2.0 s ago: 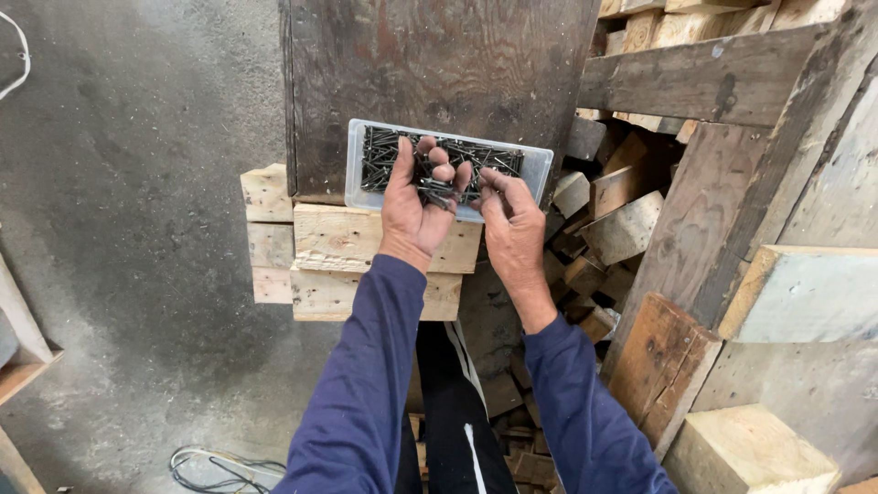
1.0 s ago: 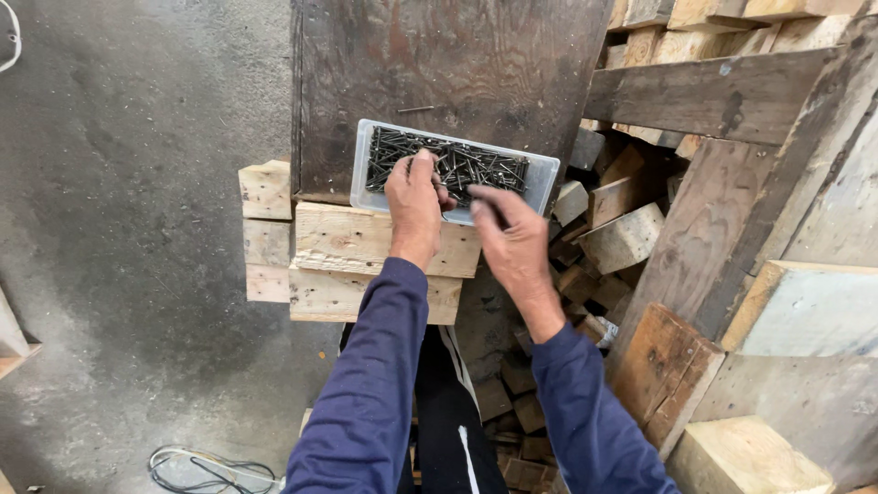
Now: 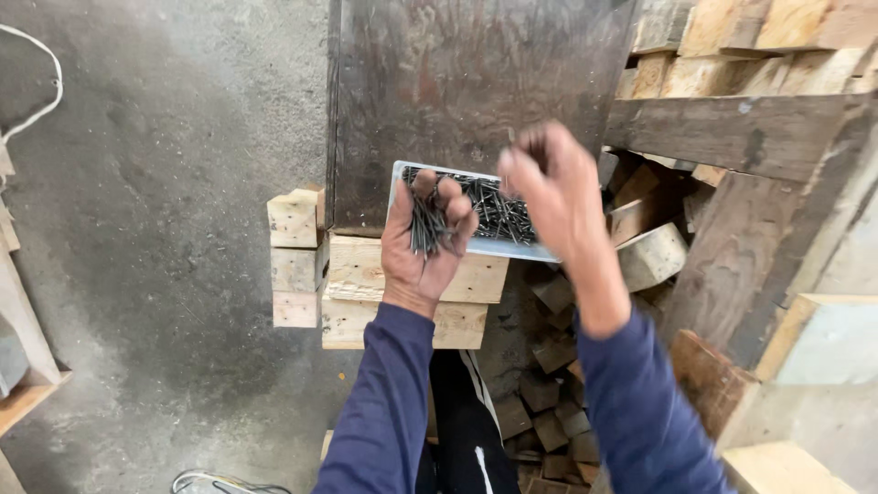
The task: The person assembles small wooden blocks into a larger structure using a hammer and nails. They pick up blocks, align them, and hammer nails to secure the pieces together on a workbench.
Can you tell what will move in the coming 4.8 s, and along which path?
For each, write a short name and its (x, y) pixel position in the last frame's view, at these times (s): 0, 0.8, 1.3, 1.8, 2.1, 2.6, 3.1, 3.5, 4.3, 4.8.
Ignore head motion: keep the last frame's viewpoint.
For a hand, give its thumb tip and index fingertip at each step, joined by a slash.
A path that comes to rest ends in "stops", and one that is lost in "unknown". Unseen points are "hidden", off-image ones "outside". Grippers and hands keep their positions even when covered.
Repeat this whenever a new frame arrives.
bunch of dark nails: (427, 225) (556, 400) outside outside outside outside outside outside outside outside
single steel nail: (510, 139) (542, 412) outside outside outside outside outside outside outside outside
left hand: (399, 169)/(432, 166) (571, 320)/(585, 356) outside outside outside outside outside outside outside outside
right hand: (483, 135)/(494, 133) (557, 448)/(553, 434) outside outside outside outside outside outside outside outside

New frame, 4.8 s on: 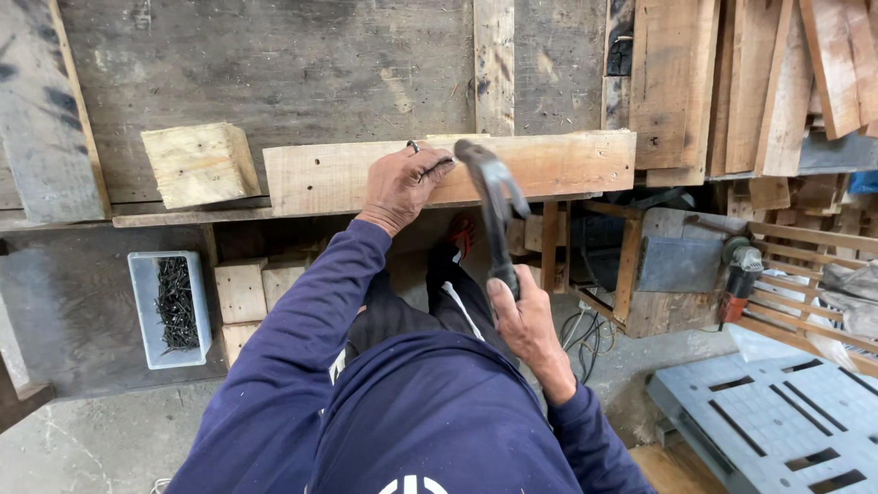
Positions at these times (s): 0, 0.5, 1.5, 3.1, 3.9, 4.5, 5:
bunch of dark nails: (417, 156) (401, 141) (376, 100) hidden hidden hidden hidden
claw hammer with black grip: (497, 233) (521, 230) (601, 191) (464, 52) stops
pale square wooden block: (200, 165) (200, 165) (200, 165) (232, 163) (266, 165) (276, 158) (263, 152)
long pale wooden plank with nail holes: (453, 170) (453, 170) (453, 170) (453, 170) (451, 152) (437, 154) (435, 151)
left hand: (449, 169)/(448, 159) (434, 138)/(427, 136) (410, 106)/(389, 121) (210, 170)/(209, 165) (245, 178)/(241, 173) (271, 168)/(282, 160) (276, 184)/(267, 177)
right hand: (495, 282)/(498, 284) (515, 289)/(512, 289) (600, 252)/(580, 261) (391, 232)/(387, 236) (378, 185)/(369, 195) (349, 192)/(350, 194) (306, 195)/(295, 118)

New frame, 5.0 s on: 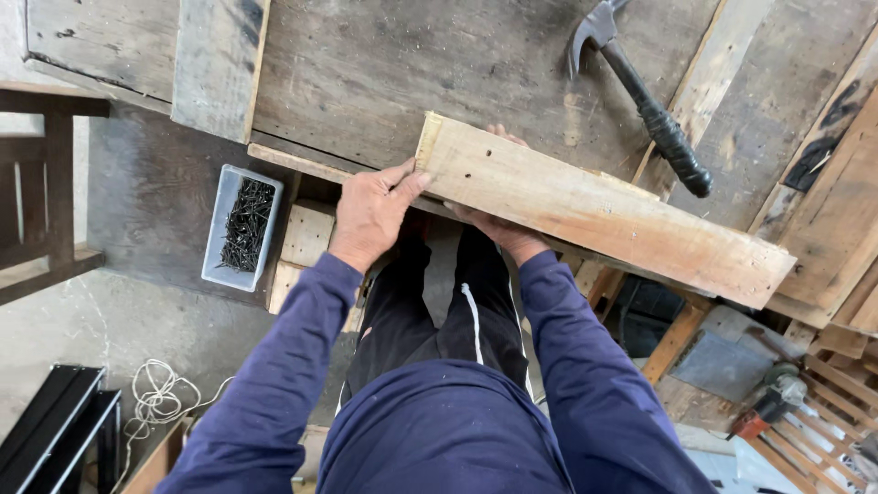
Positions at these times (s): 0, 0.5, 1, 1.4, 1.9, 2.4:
long pale wooden plank with nail holes: (604, 213) (602, 224) (608, 228) (613, 229) (607, 226) (604, 225)
left hand: (424, 176)/(411, 161) (424, 198)/(416, 185) (433, 225)/(442, 122) (413, 199)/(449, 127) (430, 206)/(414, 119) (430, 186)/(419, 178)
right hand: (438, 191)/(471, 117) (445, 204)/(476, 148) (442, 198)/(471, 140) (445, 197)/(474, 142) (445, 195)/(472, 146) (445, 201)/(453, 170)

